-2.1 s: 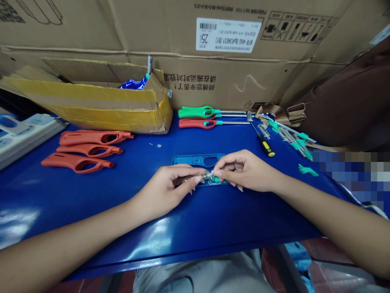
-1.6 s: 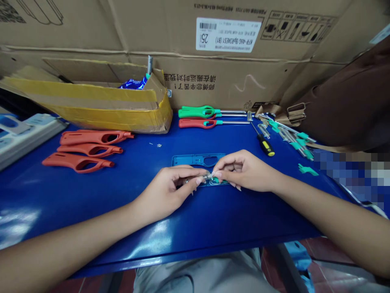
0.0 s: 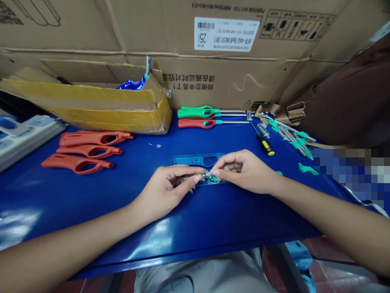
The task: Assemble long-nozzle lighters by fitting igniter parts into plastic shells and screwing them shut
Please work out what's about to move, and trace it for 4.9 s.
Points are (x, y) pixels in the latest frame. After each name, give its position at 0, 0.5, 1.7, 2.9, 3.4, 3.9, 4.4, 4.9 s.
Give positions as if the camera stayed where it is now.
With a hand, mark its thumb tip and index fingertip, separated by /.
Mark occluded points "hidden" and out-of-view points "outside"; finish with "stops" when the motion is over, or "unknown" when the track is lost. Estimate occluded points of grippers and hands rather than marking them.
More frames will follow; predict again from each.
blue lighter body with igniter parts and metal nozzle: (208, 180) (208, 179) (206, 176) (204, 177) (203, 176) (201, 177) stops
left hand: (205, 178)/(210, 173) (205, 177)/(207, 171) (200, 175)/(202, 169) (194, 180)/(200, 176) (189, 180)/(196, 176) (192, 181)/(195, 178) (191, 179)/(197, 178) (190, 178)/(194, 177)
right hand: (210, 175)/(212, 177) (212, 175)/(214, 174) (217, 179)/(208, 165) (219, 183)/(206, 171) (220, 185)/(205, 171) (222, 195)/(201, 176) (224, 195)/(202, 175) (220, 196)/(201, 173)

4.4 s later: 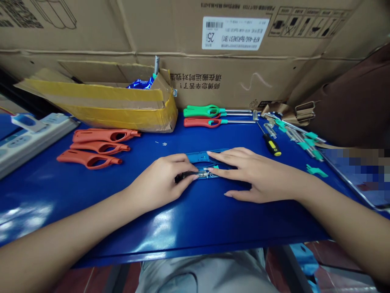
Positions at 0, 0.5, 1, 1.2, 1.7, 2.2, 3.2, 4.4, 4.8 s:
blue lighter shell cover half: (200, 157) (200, 157) (200, 157) (200, 157) (200, 157) (200, 157) (200, 157) (209, 145) (209, 156)
left hand: (196, 176)/(202, 176) (195, 176)/(200, 175) (196, 175)/(199, 176) (196, 175)/(200, 175) (196, 176)/(200, 175) (200, 180)/(211, 173) (198, 177)/(205, 172) (191, 162)/(199, 150) (194, 167)/(198, 151)
right hand: (229, 194)/(208, 173) (225, 195)/(206, 171) (227, 200)/(204, 181) (227, 197)/(205, 179) (229, 196)/(208, 183) (232, 173)/(231, 175) (238, 166)/(240, 164) (232, 153)/(232, 151) (228, 155)/(222, 143)

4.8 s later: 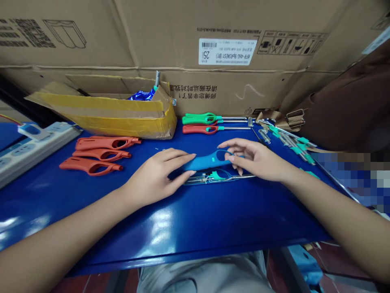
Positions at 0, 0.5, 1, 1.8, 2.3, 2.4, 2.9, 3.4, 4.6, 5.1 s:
blue lighter body with igniter parts and metal nozzle: (209, 178) (206, 181) (206, 182) (207, 182) (207, 181) (207, 181) (208, 184) (208, 188) (205, 167) (205, 173)
blue lighter shell cover half: (206, 161) (204, 175) (205, 176) (206, 177) (206, 177) (206, 177) (207, 181) (207, 185) (204, 163) (204, 169)
left hand: (193, 172)/(196, 157) (187, 185)/(194, 174) (188, 185)/(196, 174) (189, 184)/(196, 175) (192, 186)/(196, 176) (196, 186)/(198, 175) (198, 188)/(201, 182) (201, 192)/(202, 188) (193, 166)/(193, 169) (194, 183)/(200, 168)
right hand: (225, 160)/(218, 149) (220, 182)/(215, 170) (220, 183)/(215, 172) (220, 184)/(216, 172) (224, 182)/(216, 176) (223, 182)/(216, 176) (221, 186)/(213, 178) (218, 194)/(214, 183) (228, 167)/(219, 154) (225, 172)/(217, 162)

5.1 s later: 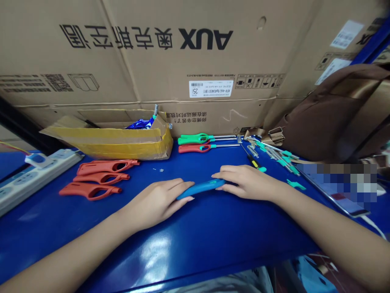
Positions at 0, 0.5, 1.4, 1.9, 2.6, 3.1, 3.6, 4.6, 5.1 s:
blue lighter body with igniter parts and metal nozzle: (200, 190) (200, 189) (199, 191) (202, 198) (208, 195) (206, 194) (207, 194) (209, 194) (205, 195)
blue lighter shell cover half: (199, 186) (199, 186) (198, 188) (201, 194) (206, 192) (205, 192) (205, 191) (207, 192) (205, 193)
black and yellow screwdriver: (251, 160) (251, 160) (251, 160) (251, 160) (251, 159) (252, 144) (248, 143) (229, 145) (156, 141)
left hand: (190, 200)/(196, 186) (187, 199)/(193, 185) (193, 200)/(198, 194) (197, 205)/(201, 199) (195, 202)/(196, 190) (194, 201)/(196, 191) (190, 199)/(195, 188) (192, 201)/(198, 187) (196, 202)/(200, 187)
right hand: (219, 188)/(211, 179) (220, 188)/(214, 183) (217, 190)/(217, 187) (214, 201)/(211, 195) (251, 163)/(257, 161) (253, 147)/(258, 146) (242, 145)/(242, 141) (230, 140)/(232, 141) (152, 126)/(164, 134)

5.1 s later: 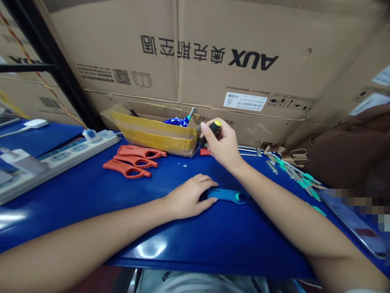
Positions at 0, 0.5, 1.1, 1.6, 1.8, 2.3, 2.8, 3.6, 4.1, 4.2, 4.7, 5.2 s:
black and yellow screwdriver: (206, 138) (192, 148) (192, 150) (222, 155) (235, 164) (239, 169) (245, 167) (249, 178) (247, 178) stops
small silver screw: (179, 164) (179, 164) (178, 163) (198, 172) (211, 175) (212, 179) (213, 190) (216, 200) (217, 200) (217, 200) (215, 198) (218, 194)
left hand: (217, 201)/(222, 188) (216, 205)/(223, 191) (215, 204)/(223, 190) (218, 206)/(224, 193) (220, 195)/(221, 186) (218, 182)/(216, 182) (217, 190)/(217, 192) (218, 200)/(219, 201) (218, 198)/(218, 201) (218, 198)/(219, 200) (217, 197)/(218, 200) (219, 205)/(224, 188)
right hand: (202, 125)/(206, 134) (187, 145)/(191, 146) (186, 145)/(191, 146) (233, 137)/(230, 146) (242, 149)/(241, 159) (246, 153)/(244, 161) (253, 154)/(252, 157) (257, 162)/(263, 153) (254, 164)/(261, 155) (254, 164)/(261, 154) (244, 174)/(258, 154) (247, 170)/(261, 150)

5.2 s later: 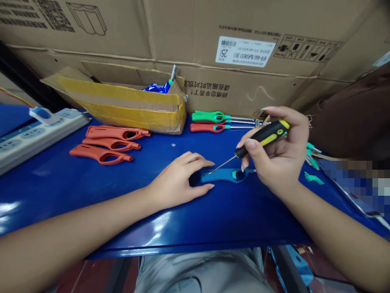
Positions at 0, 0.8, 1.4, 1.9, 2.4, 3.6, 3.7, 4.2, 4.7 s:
black and yellow screwdriver: (244, 151) (246, 146) (241, 150) (244, 142) (244, 143) (238, 155) (236, 156) (233, 159) (233, 159)
small silver screw: (210, 173) (205, 179) (208, 178) (211, 173) (210, 172) (206, 180) (206, 181) (205, 183) (205, 184)
left hand: (212, 185)/(217, 166) (216, 195)/(220, 178) (214, 192)/(219, 177) (214, 178)/(219, 178) (214, 176)/(218, 180) (215, 190)/(218, 176) (215, 194)/(218, 175) (212, 192)/(218, 178) (211, 192)/(217, 179)
right hand: (245, 143)/(266, 114) (253, 136)/(270, 100) (247, 140)/(257, 112) (248, 129)/(255, 111) (250, 132)/(259, 110) (236, 156)/(255, 114) (234, 158)/(251, 116) (228, 162)/(243, 123) (230, 159)/(243, 123)

